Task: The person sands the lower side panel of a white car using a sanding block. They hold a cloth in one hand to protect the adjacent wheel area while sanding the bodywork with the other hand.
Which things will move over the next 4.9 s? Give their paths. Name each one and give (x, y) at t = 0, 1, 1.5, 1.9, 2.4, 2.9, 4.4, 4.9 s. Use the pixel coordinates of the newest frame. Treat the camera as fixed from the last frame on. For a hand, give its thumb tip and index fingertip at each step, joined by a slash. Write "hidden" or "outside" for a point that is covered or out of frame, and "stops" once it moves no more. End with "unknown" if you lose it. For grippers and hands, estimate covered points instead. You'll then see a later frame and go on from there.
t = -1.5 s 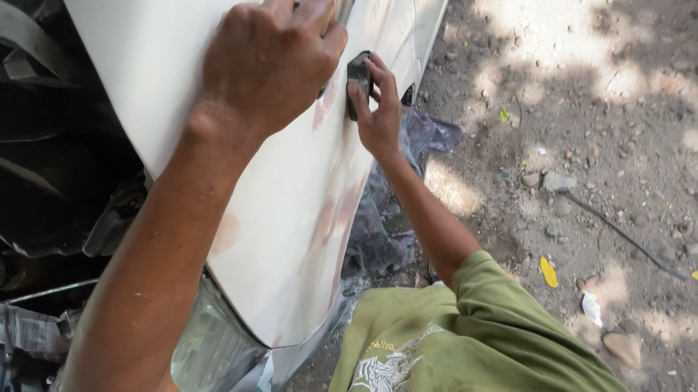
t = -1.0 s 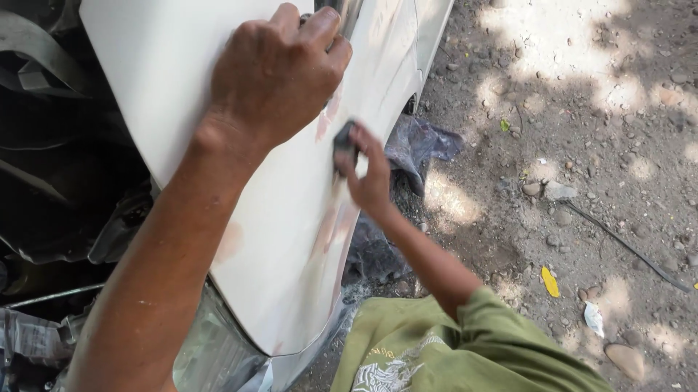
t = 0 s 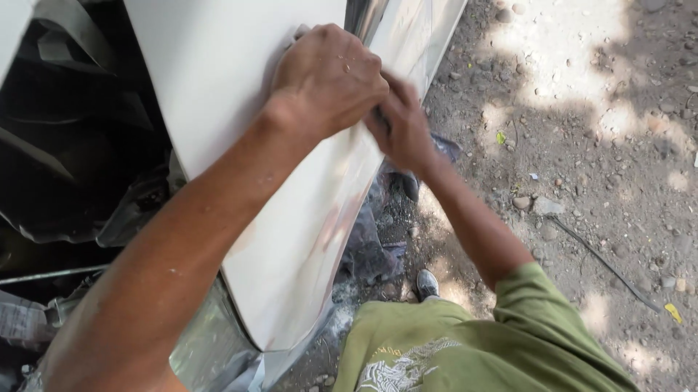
black sanding block: (380, 118) (380, 103) (368, 119) (350, 130) (360, 126) (357, 117) (364, 125) (367, 121)
small wadded grey cloth: (300, 34) hidden hidden hidden hidden hidden (294, 18) hidden
left hand: (343, 79)/(318, 94) (358, 47)/(353, 48) (356, 53)/(352, 50) (342, 48)/(339, 48) (341, 77)/(328, 74) (346, 47)/(344, 46) (361, 40)/(359, 42) (362, 37)/(359, 43)
right hand: (361, 115)/(362, 94) (358, 126)/(358, 105) (356, 137)/(357, 116) (349, 137)/(351, 113) (350, 126)/(351, 107) (352, 124)/(353, 101) (358, 135)/(358, 112) (360, 135)/(358, 111)

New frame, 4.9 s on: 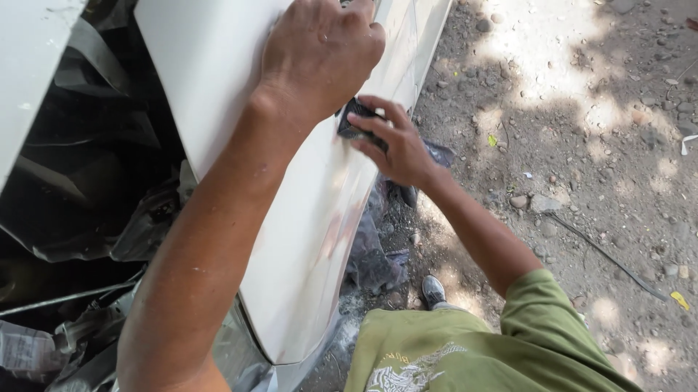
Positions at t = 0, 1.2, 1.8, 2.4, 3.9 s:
black sanding block: (360, 123) (378, 102) (358, 135) (357, 127) (352, 129)
left hand: (351, 39)/(349, 44) (348, 70)/(339, 67) (354, 38)/(346, 45) (358, 40)/(352, 45) (360, 30)/(353, 38)
right hand: (354, 137)/(351, 113) (361, 114)/(364, 92) (356, 140)/(363, 115) (356, 140)/(350, 118) (354, 156)/(345, 131)

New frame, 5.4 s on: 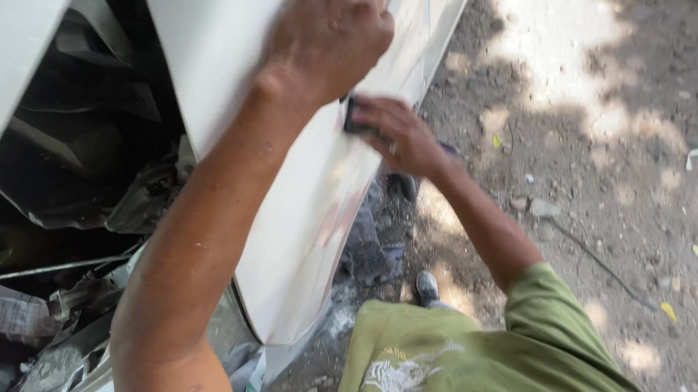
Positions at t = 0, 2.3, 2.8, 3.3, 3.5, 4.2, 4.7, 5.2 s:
black sanding block: (358, 115) (359, 137) (363, 124) (364, 117) (383, 82) (370, 111) (356, 132) (378, 120)
right hand: (361, 145)/(351, 122) (345, 122)/(358, 102) (360, 129)/(357, 103) (363, 116)/(361, 93) (368, 114)/(363, 92) (367, 135)/(363, 113) (356, 140)/(358, 110) (368, 122)/(382, 96)

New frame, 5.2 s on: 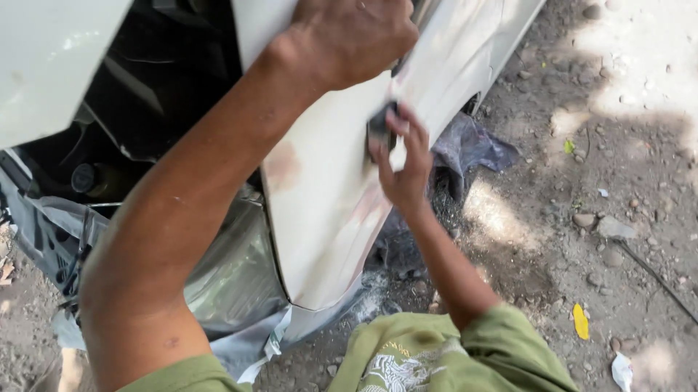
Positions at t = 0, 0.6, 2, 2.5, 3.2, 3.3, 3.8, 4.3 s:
black sanding block: (382, 132) (373, 140) (377, 148) (366, 142) (363, 144) (363, 132) (358, 129) (356, 133)
left hand: (384, 27)/(375, 26) (394, 2)/(388, 5) (377, 6)/(392, 0) (373, 9)/(377, 14) (364, 13)/(365, 18) (355, 12)/(364, 16) (348, 22)/(333, 43) (349, 32)/(334, 48)
right hand: (373, 133)/(386, 108) (367, 137)/(382, 110) (366, 167)/(374, 136) (363, 163)/(374, 131) (359, 162)/(370, 133) (361, 157)/(372, 126) (356, 156)/(370, 122) (351, 160)/(362, 127)

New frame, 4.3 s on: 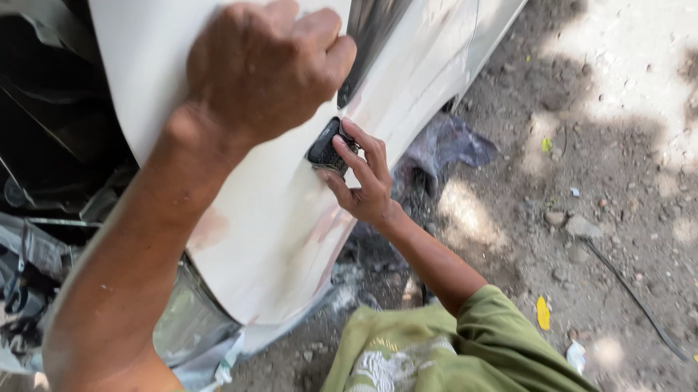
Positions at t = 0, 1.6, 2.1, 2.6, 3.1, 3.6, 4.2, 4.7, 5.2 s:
black sanding block: (330, 148) (360, 139) (352, 147) (346, 148) (363, 173) (342, 206) (345, 167) (352, 172) (353, 170)
small wadded grey cloth: hidden hidden hidden hidden hidden (305, 91) (283, 56) (267, 30) (357, 18)
right hand: (323, 176)/(338, 143) (359, 144)/(360, 112) (353, 147)/(350, 119) (353, 152)/(354, 119) (369, 184)/(360, 98) (336, 225)/(345, 142) (345, 179)/(357, 141) (347, 183)/(358, 145) (348, 189)/(360, 152)

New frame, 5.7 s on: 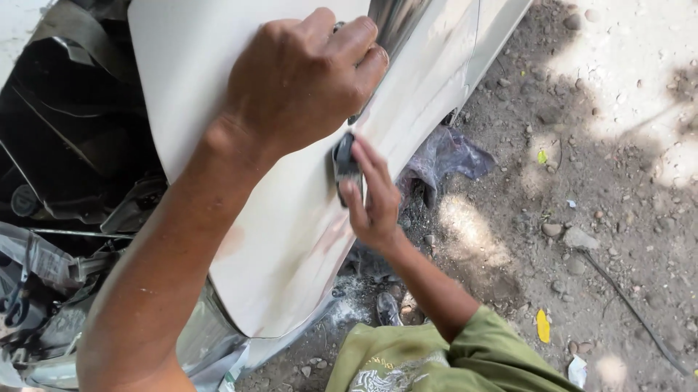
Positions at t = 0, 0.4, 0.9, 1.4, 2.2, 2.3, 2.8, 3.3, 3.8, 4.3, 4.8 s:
black sanding block: (347, 166) (347, 158) (349, 173) (355, 173) (352, 155) (351, 163) (341, 159) (341, 159) (342, 151) (357, 154) (326, 158)
small wadded grey cloth: (339, 26) (339, 29) hidden hidden (288, 16) (295, 31) (279, 30) (286, 29) hidden hidden hidden
left hand: (352, 56)/(345, 63) (357, 58)/(352, 59) (360, 46)/(352, 52) (364, 38)/(350, 48) (352, 62)/(330, 80) (350, 76)/(330, 82) (342, 81)/(324, 89) (335, 90)/(320, 87) (337, 75)/(332, 80) (341, 44)/(326, 56) (335, 42)/(324, 50)
right hand: (349, 182)/(356, 147) (355, 172)/(362, 138) (354, 180)/(357, 146) (357, 172)/(358, 142) (353, 170)/(360, 136) (353, 169)/(360, 134) (338, 174)/(347, 139) (338, 167)/(345, 136) (345, 155)/(345, 132) (363, 153)/(356, 157) (318, 173)/(331, 139)

